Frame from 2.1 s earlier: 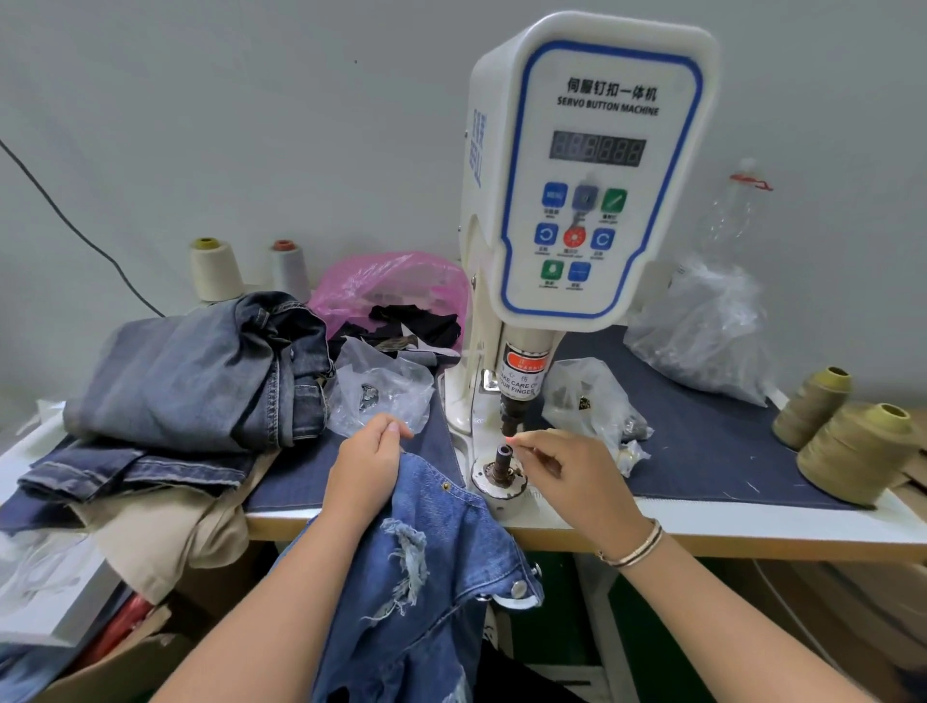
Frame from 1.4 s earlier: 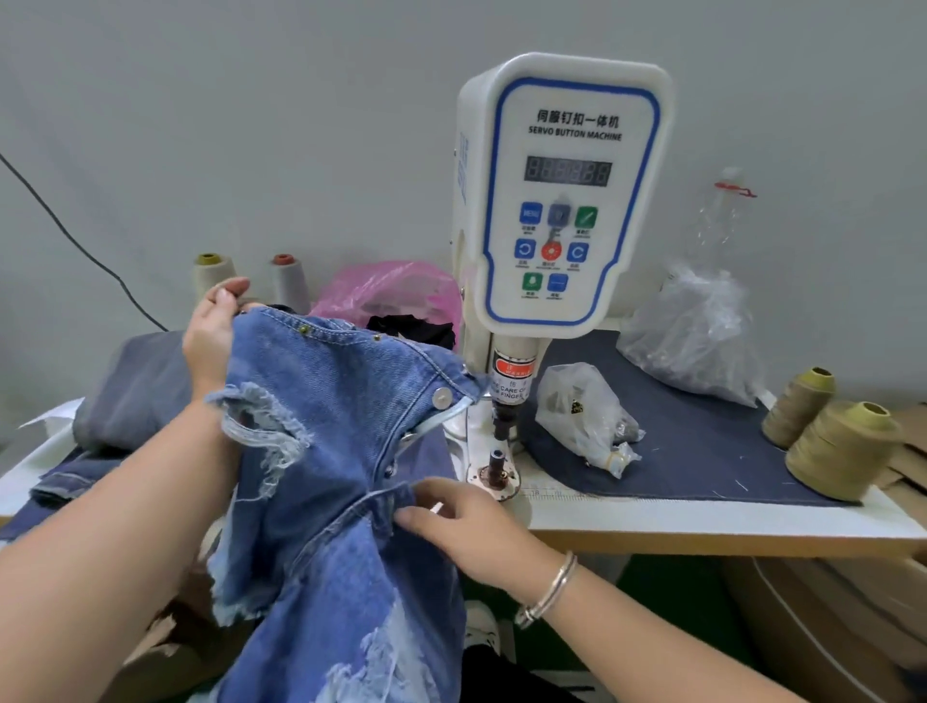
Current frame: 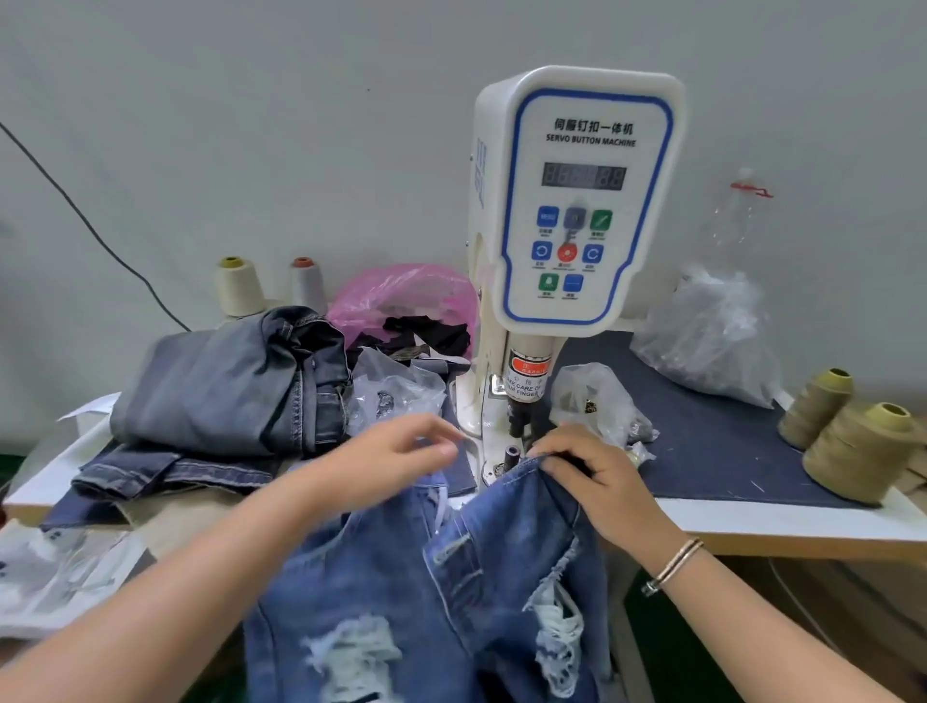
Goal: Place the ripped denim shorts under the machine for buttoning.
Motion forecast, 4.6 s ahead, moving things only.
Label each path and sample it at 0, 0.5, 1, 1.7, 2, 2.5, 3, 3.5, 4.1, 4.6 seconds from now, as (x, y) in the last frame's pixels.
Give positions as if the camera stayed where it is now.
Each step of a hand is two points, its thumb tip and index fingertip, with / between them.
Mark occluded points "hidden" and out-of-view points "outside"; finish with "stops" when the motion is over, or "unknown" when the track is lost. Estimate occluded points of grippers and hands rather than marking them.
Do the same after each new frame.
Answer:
ripped blue denim shorts: (435, 587) (532, 575) (520, 566) (486, 575) (537, 564) (516, 577) (533, 573) (514, 556) stops
left hand: (458, 443)/(465, 438) (496, 478)/(499, 468) (470, 464)/(477, 433) (471, 473)/(470, 435) (491, 509)/(525, 457) (503, 504)/(483, 500) (487, 480)/(482, 499) (477, 458)/(470, 464) (480, 462)/(471, 472) (481, 464)/(471, 471)
right hand: (541, 457)/(528, 452) (575, 463)/(562, 457) (590, 489)/(567, 489) (512, 506)/(503, 493) (547, 443)/(514, 452) (559, 455)/(554, 440) (541, 459)/(541, 473) (534, 458)/(526, 465) (536, 461)/(529, 469) (536, 462)/(530, 472)

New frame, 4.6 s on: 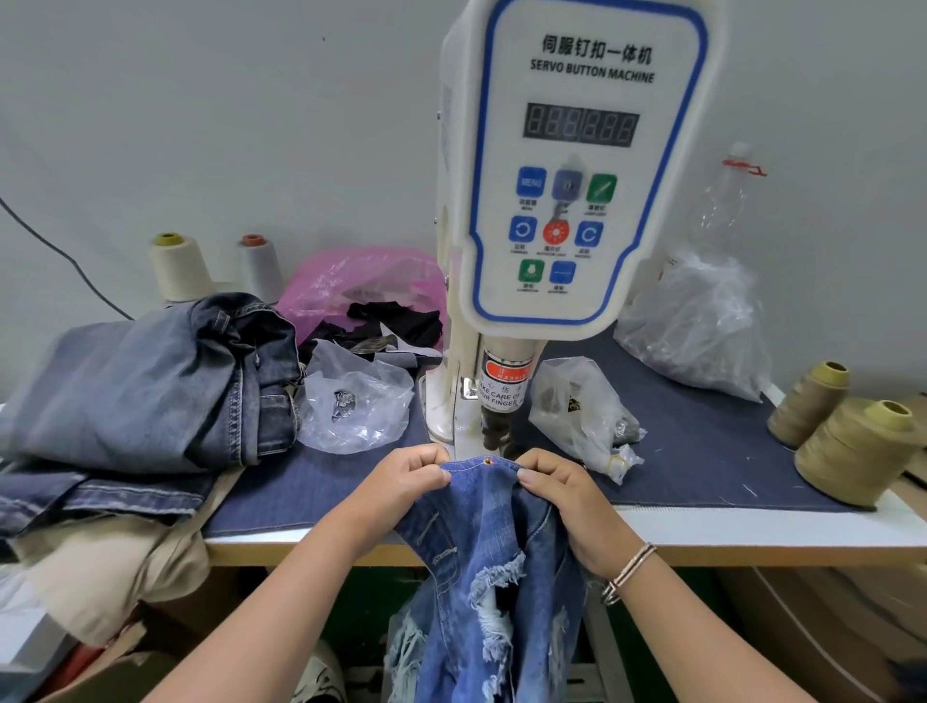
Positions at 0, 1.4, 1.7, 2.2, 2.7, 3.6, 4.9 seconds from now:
ripped blue denim shorts: (485, 580) (375, 585) (375, 586) (484, 601) (435, 594) (364, 631) (364, 566)
left hand: (451, 479)/(439, 486) (268, 268)/(262, 279) (189, 340)/(248, 337) (397, 467)/(406, 467) (352, 443)/(350, 444) (353, 503)/(367, 397) (366, 478)/(373, 429)
right hand: (513, 474)/(507, 486) (422, 519)/(381, 485) (463, 470)/(466, 489) (515, 428)/(526, 441) (483, 461)/(458, 485) (322, 406)/(290, 410) (568, 424)/(583, 415)

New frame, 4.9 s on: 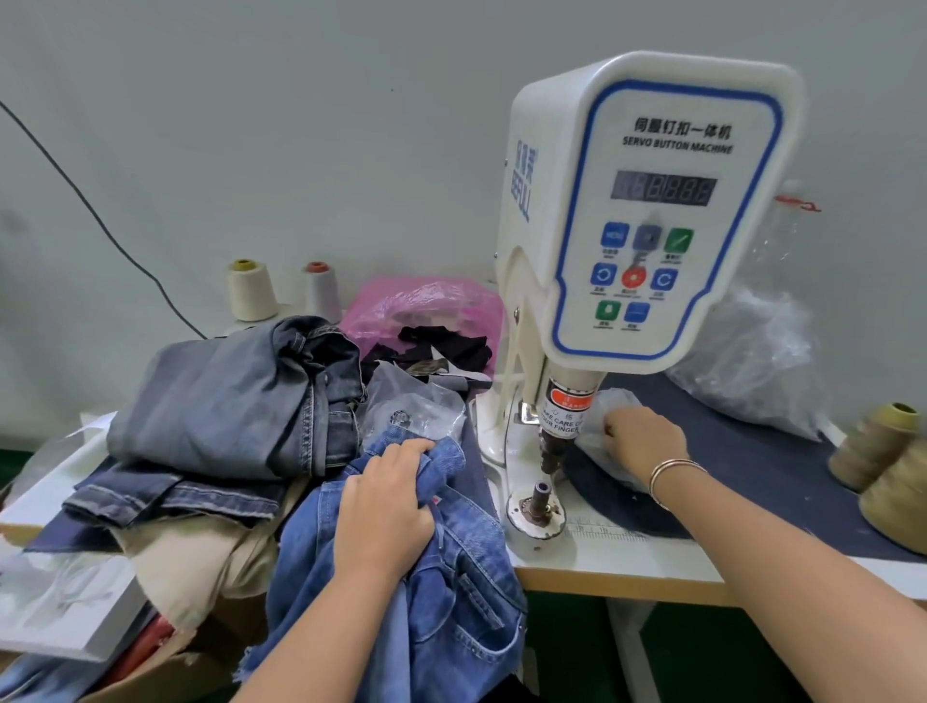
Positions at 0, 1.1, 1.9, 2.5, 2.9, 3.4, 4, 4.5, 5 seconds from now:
ripped blue denim shorts: (420, 580) (414, 585) (415, 587) (407, 585) (383, 555) (383, 557) (405, 578) (401, 584) (399, 586)
left hand: (422, 495)/(431, 447) (412, 507)/(433, 457) (415, 507)/(434, 460) (416, 511)/(437, 481) (416, 544)/(427, 518) (412, 546)/(427, 522) (415, 533)/(437, 497) (415, 531)/(437, 491) (418, 512)/(429, 489)
right hand: (616, 453)/(630, 445) (537, 475)/(539, 481) (539, 483)/(525, 466) (448, 426)/(421, 411) (414, 416)/(406, 421) (406, 412)/(413, 417) (547, 493)/(545, 497) (542, 484)/(542, 494) (512, 519)/(506, 534)

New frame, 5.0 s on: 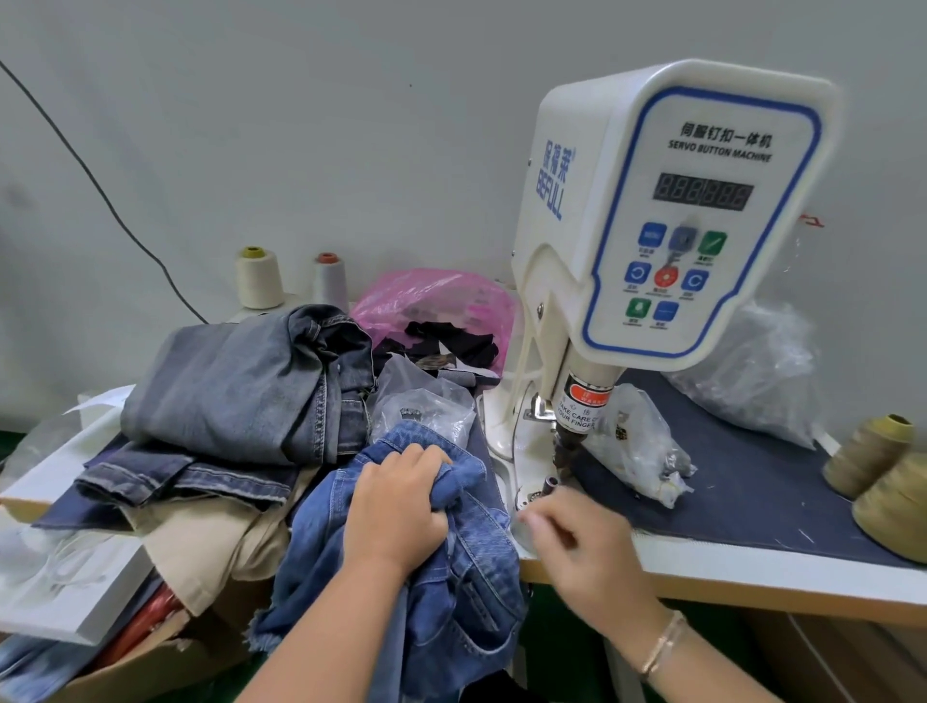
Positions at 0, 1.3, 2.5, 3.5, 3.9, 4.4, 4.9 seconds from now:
ripped blue denim shorts: (413, 573) (404, 484) (421, 531) (394, 536) stops
black fabric scrap: hidden hidden (406, 317) (381, 389) (366, 392) (370, 398) (334, 389)
scissors: hidden hidden hidden (481, 443) (444, 412) (448, 410) (420, 410)
left hand: (428, 502)/(439, 481) (421, 466)/(421, 458) (423, 467)/(423, 447) (369, 408)/(375, 425) (354, 409)/(357, 409) (338, 408)/(355, 419) (310, 409)/(334, 399)
right hand: (526, 511)/(519, 525) (473, 295)/(474, 300) (420, 281)/(420, 317) (411, 399)/(396, 393) (455, 421)/(455, 401) (474, 414)/(477, 391) (425, 407)/(415, 434)

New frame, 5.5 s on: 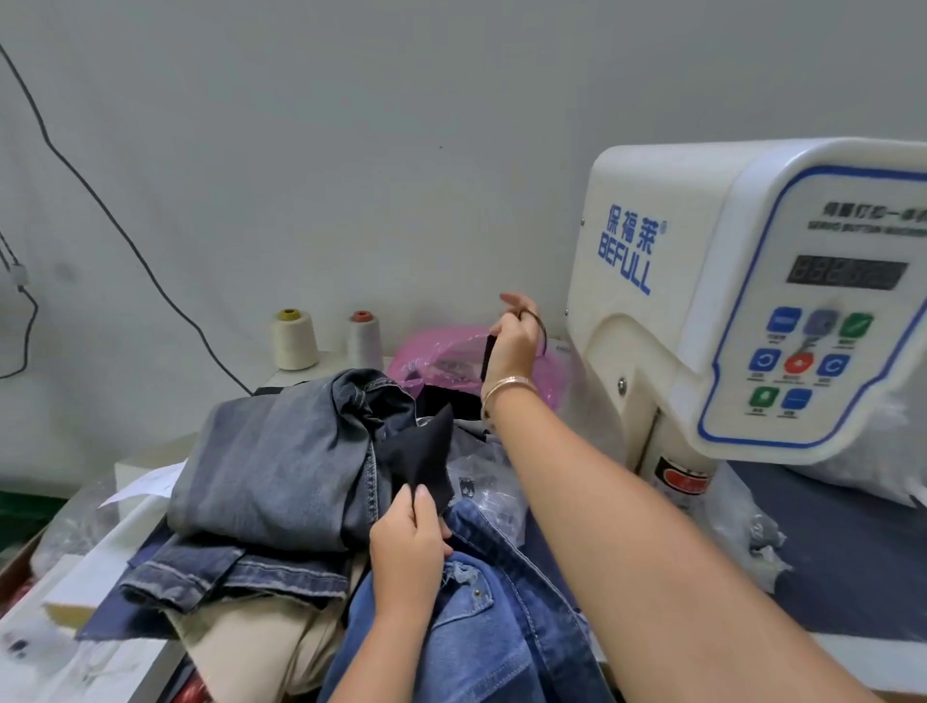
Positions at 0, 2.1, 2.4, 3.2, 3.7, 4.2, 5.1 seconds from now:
ripped blue denim shorts: (485, 631) hidden outside outside outside outside outside
black fabric scrap: (417, 454) (456, 556) (455, 553) (483, 501) (510, 594) (698, 573) (864, 648)
right hand: (497, 333)/(492, 298) (468, 530)/(462, 556) (468, 527)/(462, 552) (497, 491)/(469, 495) (520, 570)/(516, 601) (722, 538)/(688, 542) (836, 616)/(811, 609)

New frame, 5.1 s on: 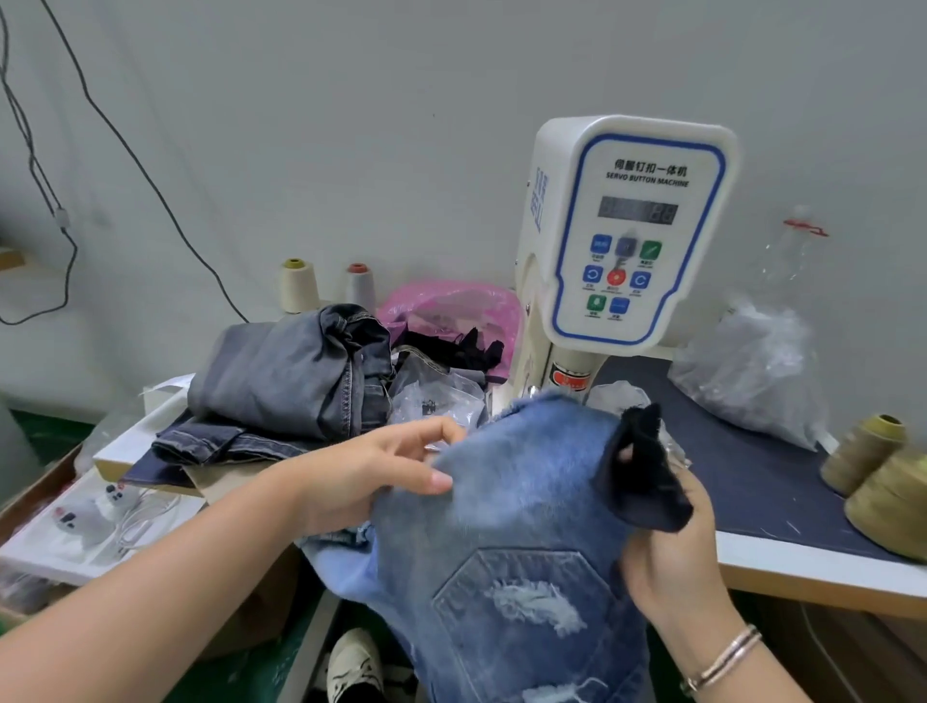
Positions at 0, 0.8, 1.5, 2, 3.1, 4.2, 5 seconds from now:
ripped blue denim shorts: (514, 558) (467, 586) (469, 655) (484, 659) (505, 573) (520, 581) (498, 582)
black fabric scrap: (642, 471) (632, 478) (492, 575) (487, 558) (519, 479) (536, 485) (528, 521)
left hand: (461, 479)/(475, 464) (469, 465)/(460, 492) (487, 510)/(503, 522) (478, 542)/(506, 531) (499, 461)/(511, 461) (499, 474)/(508, 488) (498, 486)/(501, 497)
right hand: (635, 457)/(609, 445) (638, 436)/(612, 416) (446, 525)/(463, 454) (522, 559)/(515, 555) (560, 457)/(564, 475) (576, 461)/(579, 470) (629, 430)/(616, 436)

